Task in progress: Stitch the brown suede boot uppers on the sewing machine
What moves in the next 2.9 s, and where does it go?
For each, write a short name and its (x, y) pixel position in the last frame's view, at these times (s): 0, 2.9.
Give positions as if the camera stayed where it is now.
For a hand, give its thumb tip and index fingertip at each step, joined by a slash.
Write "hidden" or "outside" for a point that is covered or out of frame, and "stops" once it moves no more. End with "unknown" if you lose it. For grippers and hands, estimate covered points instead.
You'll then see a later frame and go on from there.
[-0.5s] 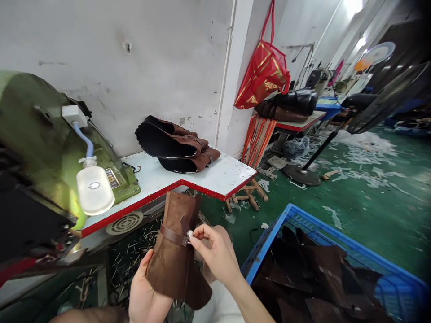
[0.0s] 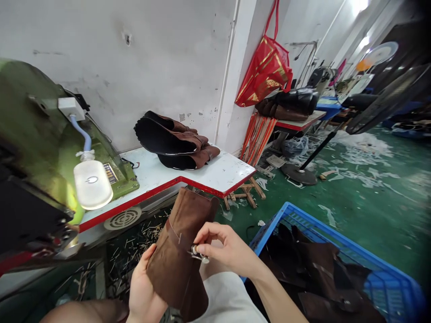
brown suede boot upper: (181, 254) (162, 120)
left hand: (162, 248)/(167, 240) (187, 247)/(183, 257)
right hand: (194, 247)/(194, 247) (181, 235)/(187, 244)

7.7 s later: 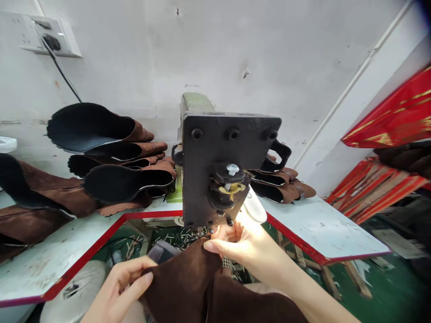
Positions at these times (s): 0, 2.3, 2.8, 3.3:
brown suede boot upper: (199, 292) (205, 320) (230, 298) (241, 289)
right hand: (205, 241)/(228, 249) (260, 274)/(259, 283) (377, 278)/(352, 264) (336, 315)/(324, 315)

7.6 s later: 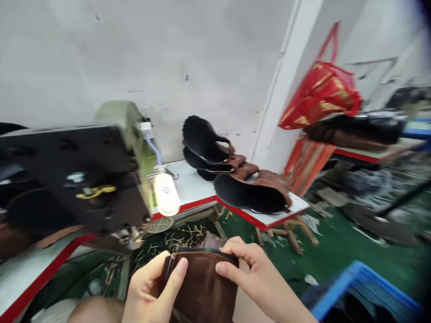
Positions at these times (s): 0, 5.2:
brown suede boot upper: (201, 287) outside
left hand: (192, 259)/(189, 278) outside
right hand: (207, 258)/(213, 267) (224, 264)/(220, 259)

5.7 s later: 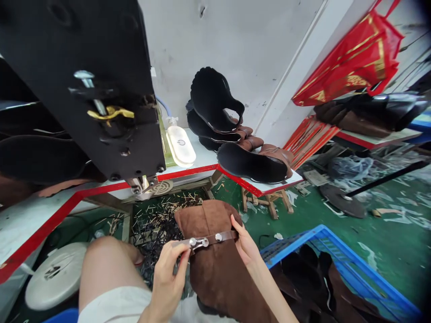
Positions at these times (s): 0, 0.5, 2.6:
brown suede boot upper: (219, 262) (222, 261) (202, 222)
left hand: (184, 253)/(186, 246) (193, 262)/(188, 263) (190, 236)/(201, 227)
right hand: (231, 215)/(228, 208) (232, 211)/(229, 206) (230, 201)/(230, 206)

